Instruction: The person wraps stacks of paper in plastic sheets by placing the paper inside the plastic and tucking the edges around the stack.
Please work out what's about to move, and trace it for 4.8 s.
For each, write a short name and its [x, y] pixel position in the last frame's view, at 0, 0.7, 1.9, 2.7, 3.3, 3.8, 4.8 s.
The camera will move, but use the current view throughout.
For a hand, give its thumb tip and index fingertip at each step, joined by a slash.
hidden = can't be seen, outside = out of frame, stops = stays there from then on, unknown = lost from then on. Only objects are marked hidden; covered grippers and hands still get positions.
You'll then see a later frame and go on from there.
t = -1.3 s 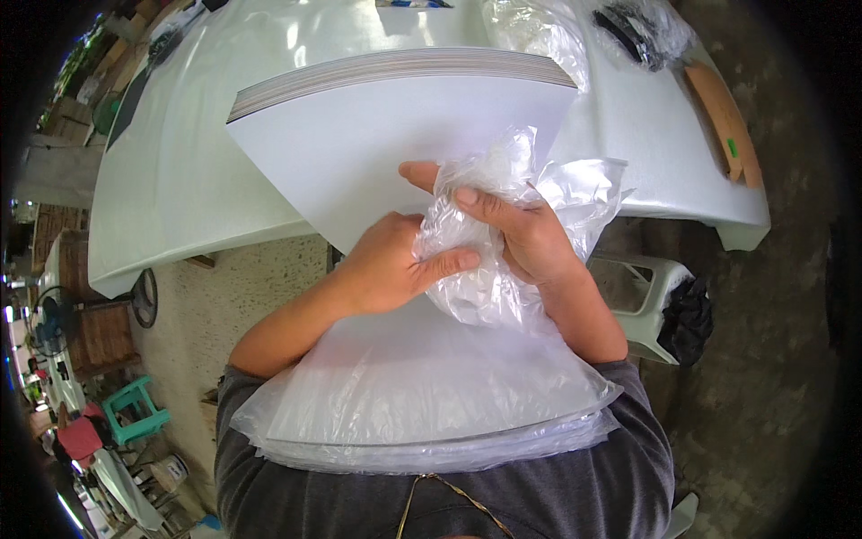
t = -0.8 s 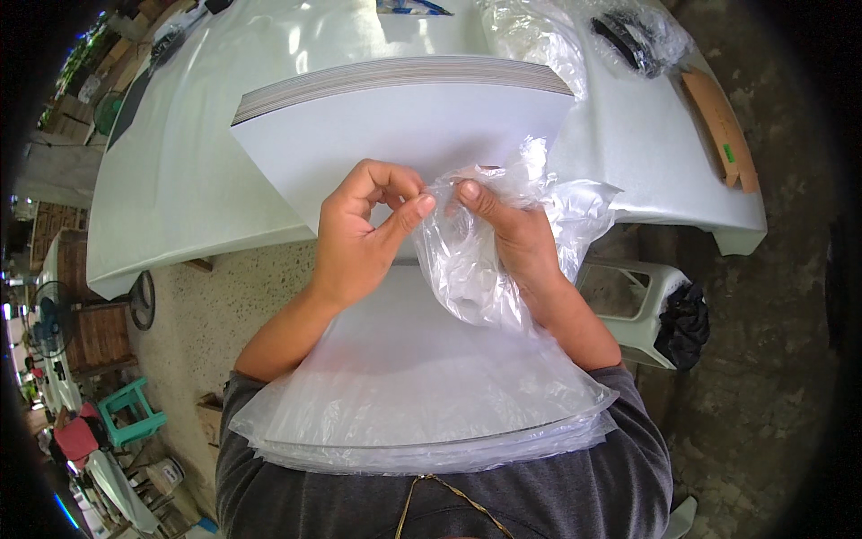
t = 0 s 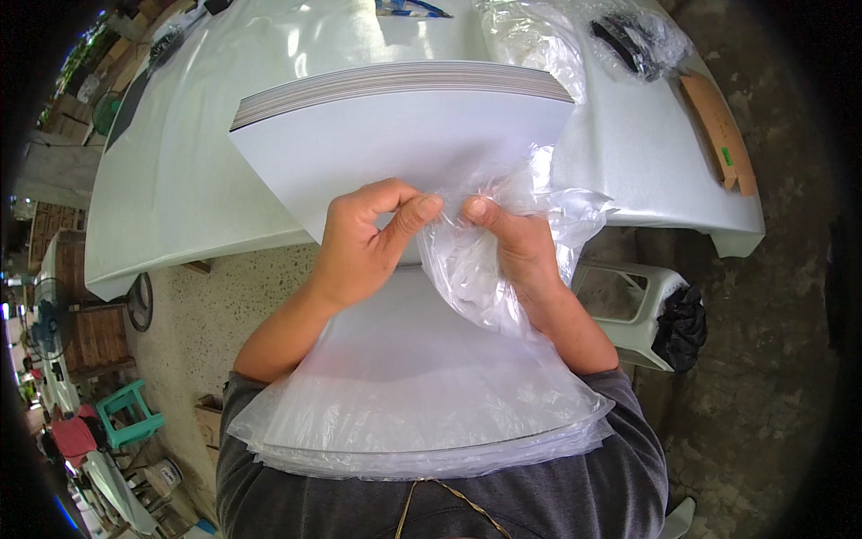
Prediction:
clear plastic bag: [469, 263] [460, 244] [482, 272] [413, 239] [424, 308] [421, 353] [413, 262]
bunch of clear plastic bags: [571, 226] [599, 308] [599, 299] [579, 277] [655, 205] [570, 252] [576, 267]
black and white paper board: [397, 155] [397, 155] [397, 155] [391, 234] [418, 277] [424, 353] [413, 262]
left hand: [435, 204]/[435, 204] [290, 186]/[336, 188] [355, 274]/[367, 291] [236, 230]/[231, 207] [223, 283]/[232, 250] [311, 291]/[315, 282] [350, 270]/[330, 250]
right hand: [468, 201]/[464, 195] [570, 232]/[544, 200] [605, 227]/[574, 197] [583, 190]/[583, 150] [614, 227]/[595, 191] [550, 264]/[536, 253] [509, 254]/[502, 243]

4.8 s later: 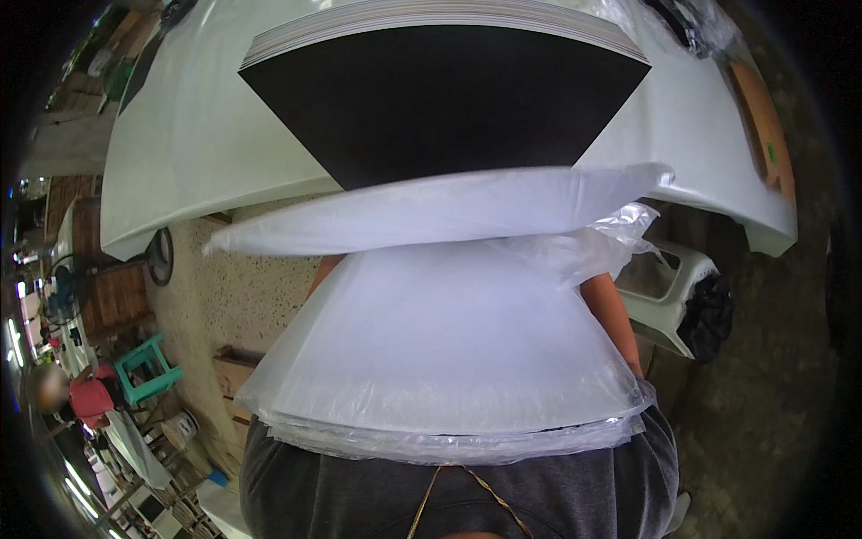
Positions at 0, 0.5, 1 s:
clear plastic bag: [444, 216] [456, 310] [452, 294]
bunch of clear plastic bags: [613, 236] [632, 233] [641, 205]
black and white paper board: [444, 216] [456, 310] [451, 289]
left hand: [377, 222]/[356, 200] [295, 296]/[347, 252] [398, 256]/[435, 224]
right hand: [545, 214]/[538, 202] [695, 211]/[702, 177] [556, 223]/[562, 173]

